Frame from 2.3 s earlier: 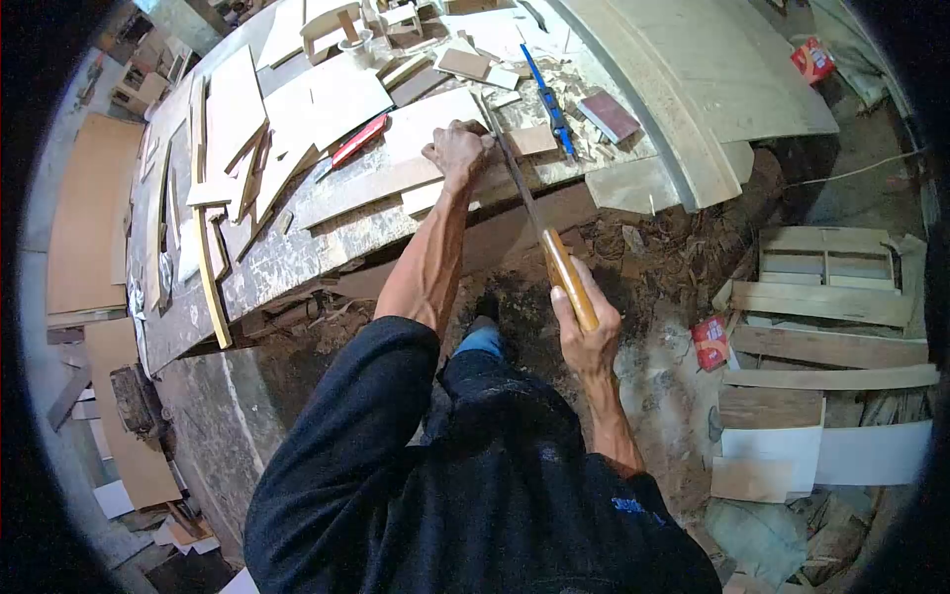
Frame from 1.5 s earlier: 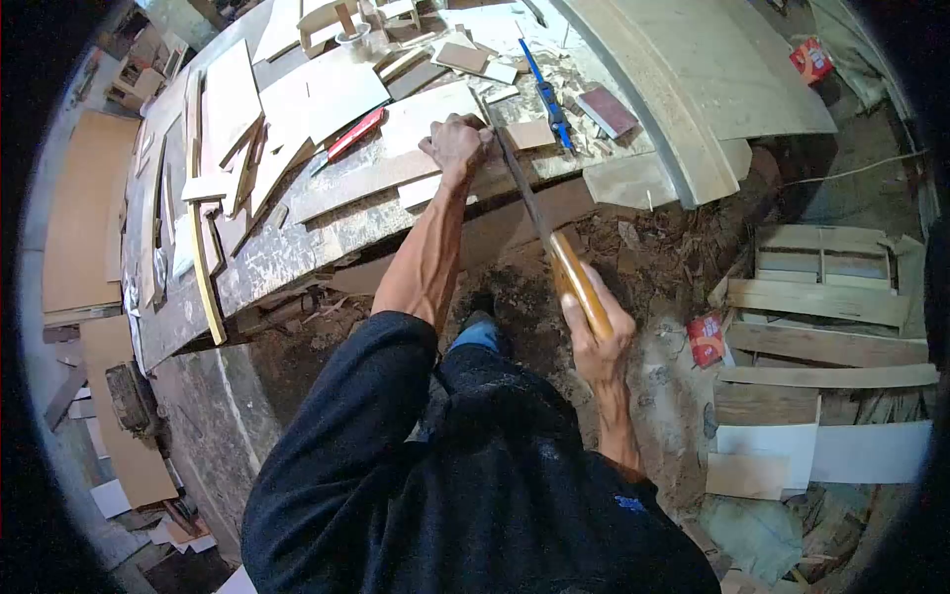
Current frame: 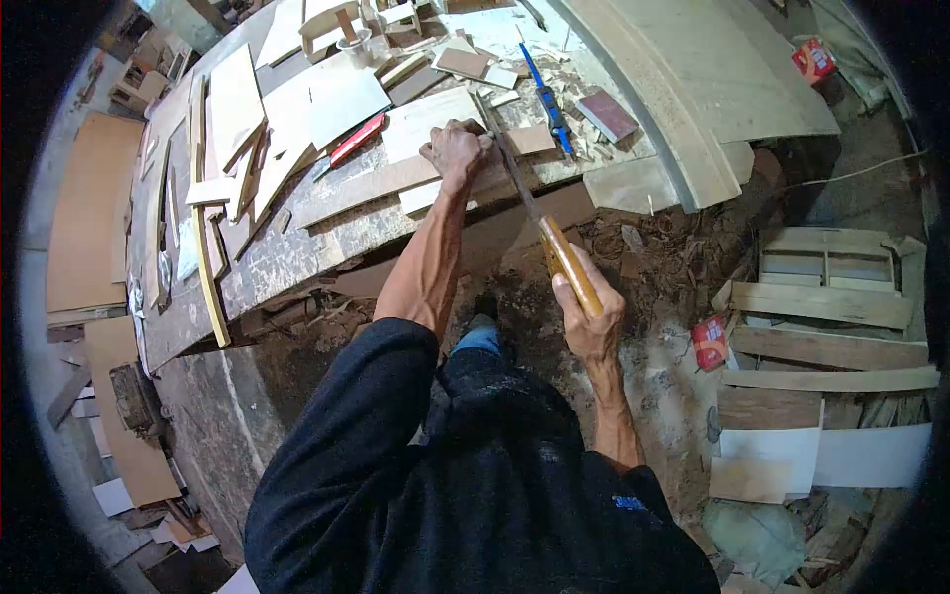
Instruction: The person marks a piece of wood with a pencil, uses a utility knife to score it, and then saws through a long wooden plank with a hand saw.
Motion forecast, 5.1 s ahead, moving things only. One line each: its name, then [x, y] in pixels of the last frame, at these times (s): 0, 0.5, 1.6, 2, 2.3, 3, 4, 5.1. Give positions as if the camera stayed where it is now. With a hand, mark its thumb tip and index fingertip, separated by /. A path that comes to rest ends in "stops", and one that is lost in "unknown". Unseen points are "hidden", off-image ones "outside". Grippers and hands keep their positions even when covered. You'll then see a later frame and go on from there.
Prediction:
hand saw with wooden handle: [537, 217] [538, 215] [548, 240] [549, 237] [537, 212] [546, 239] [537, 215] [543, 224]
right hand: [564, 279]/[569, 248] [562, 275]/[571, 243] [583, 310]/[590, 276] [583, 299]/[584, 270] [567, 274]/[570, 247] [578, 302]/[583, 272] [565, 276]/[572, 244] [568, 291]/[581, 262]

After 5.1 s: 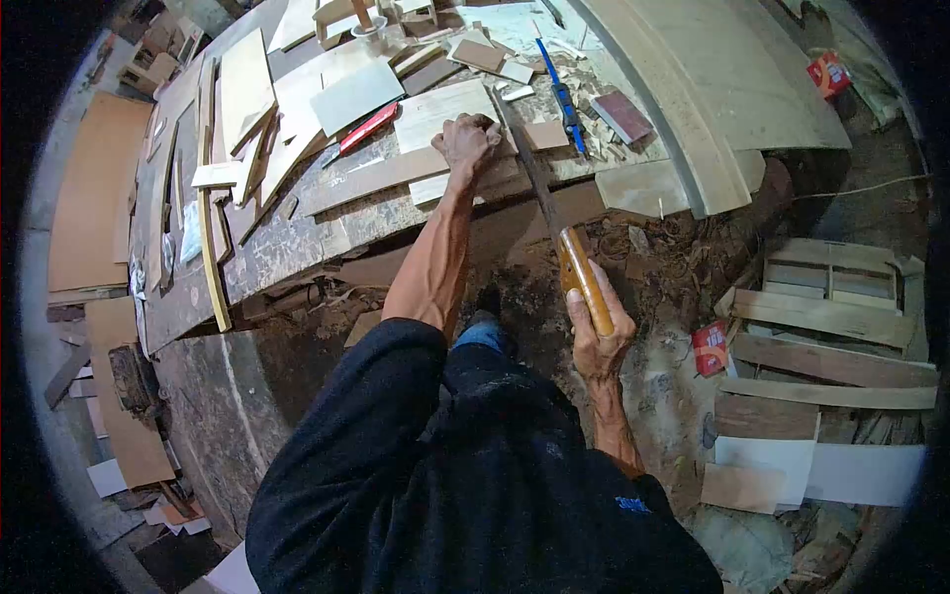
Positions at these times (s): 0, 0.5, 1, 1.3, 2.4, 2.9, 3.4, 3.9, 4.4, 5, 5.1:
hand saw with wooden handle: [555, 223] [557, 237] [554, 236] [550, 224] [550, 198] [555, 216] [556, 233] [558, 243] [560, 242] [546, 203] [554, 225]
left hand: [495, 130]/[490, 127] [504, 130]/[492, 129] [500, 132]/[490, 128] [503, 130]/[491, 126] [504, 150]/[493, 127] [503, 139]/[490, 126] stops
right hand: [578, 291]/[591, 263] [577, 307]/[592, 278] [573, 302]/[587, 268] [571, 287]/[581, 255] [570, 273]/[584, 238] [573, 286]/[589, 253] [575, 303]/[591, 269] [575, 316]/[590, 279] [582, 315]/[591, 278] [570, 280]/[576, 238] [578, 297]/[585, 255]

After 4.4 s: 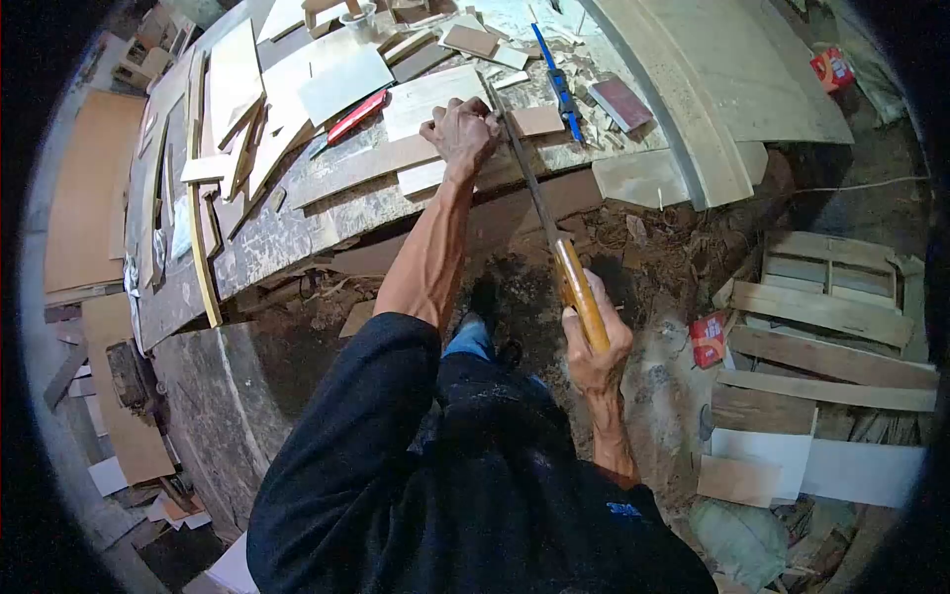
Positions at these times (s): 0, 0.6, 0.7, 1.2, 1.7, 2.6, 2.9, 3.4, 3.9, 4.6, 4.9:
hand saw with wooden handle: [554, 235] [539, 193] [547, 216] [551, 232] [536, 195] [547, 217] [539, 199] [545, 225] [558, 202] [547, 227] [546, 239]
left hand: [496, 116]/[482, 113] [493, 117]/[483, 110] [494, 119]/[483, 110] [494, 119]/[482, 112] [497, 115]/[481, 111] [487, 117]/[483, 111] [496, 118]/[483, 111] [497, 113]/[480, 108] [497, 143]/[481, 115] [495, 138]/[483, 116] [490, 137]/[485, 114]
right hand: [576, 311]/[586, 273] [564, 275]/[570, 231] [572, 293]/[580, 249] [574, 310]/[582, 268] [562, 277]/[565, 233] [573, 297]/[581, 253] [566, 276]/[568, 233] [566, 300]/[576, 256] [570, 282]/[587, 246] [566, 302]/[581, 263] [564, 316]/[578, 276]

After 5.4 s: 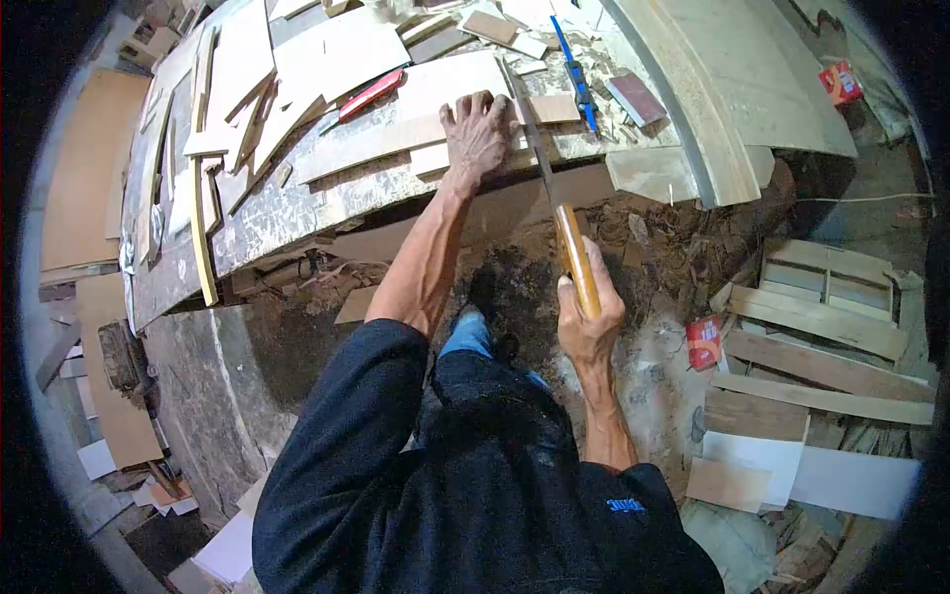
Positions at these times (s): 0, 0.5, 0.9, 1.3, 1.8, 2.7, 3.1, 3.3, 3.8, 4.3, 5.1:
hand saw with wooden handle: [555, 200] [553, 194] [558, 198] [560, 197] [558, 177] [560, 193] [559, 184] [551, 163] [543, 145] [548, 154] [548, 151]
left hand: [508, 122]/[503, 97] [504, 100]/[485, 93] [503, 97]/[485, 97] [503, 94]/[489, 101] stops
right hand: [573, 283]/[585, 241] [565, 272]/[579, 232] [569, 278]/[584, 239] [569, 277]/[588, 239] [575, 253]/[585, 215] [574, 269]/[587, 229] [574, 259]/[584, 218] [566, 246]/[577, 206] [555, 223]/[566, 184] stops

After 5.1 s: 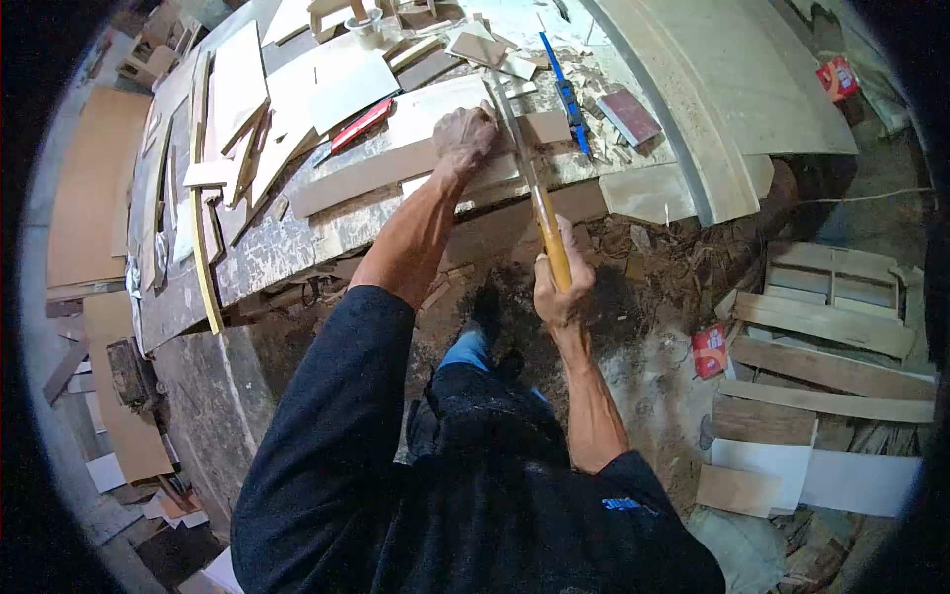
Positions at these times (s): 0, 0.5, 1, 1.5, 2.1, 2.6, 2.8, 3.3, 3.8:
hand saw with wooden handle: [536, 184] [541, 197] [545, 233] [544, 233] [576, 223] [554, 239] [553, 246] [536, 188] [540, 199]
right hand: [548, 263]/[558, 224] [552, 265]/[562, 225] [558, 305]/[569, 267] [557, 306]/[566, 270] [583, 320]/[600, 283] [569, 319]/[586, 284] [570, 326]/[584, 290] [554, 262]/[566, 222] [556, 274]/[565, 233]

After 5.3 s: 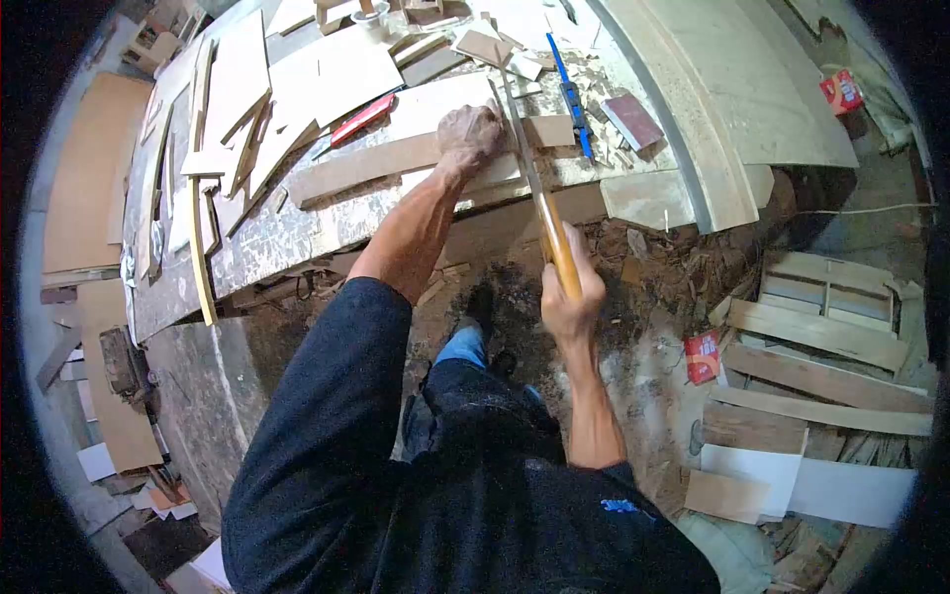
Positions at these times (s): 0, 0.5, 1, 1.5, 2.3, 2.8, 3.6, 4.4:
hand saw with wooden handle: [540, 193] [540, 191] [539, 192] [539, 196] [550, 215] [556, 244] [549, 204] [548, 199]
left hand: [495, 125]/[486, 125] [494, 122]/[490, 127] [487, 127]/[489, 105] [500, 103]/[485, 127] [497, 111]/[488, 122] [499, 104]/[485, 126] [503, 109]/[489, 129] [494, 109]/[488, 125]
right hand: [557, 268]/[568, 224] [557, 263]/[570, 222] [554, 272]/[566, 233] [553, 273]/[565, 233] [569, 298]/[581, 255] [574, 326]/[585, 281] [575, 296]/[582, 251] [568, 282]/[580, 238]

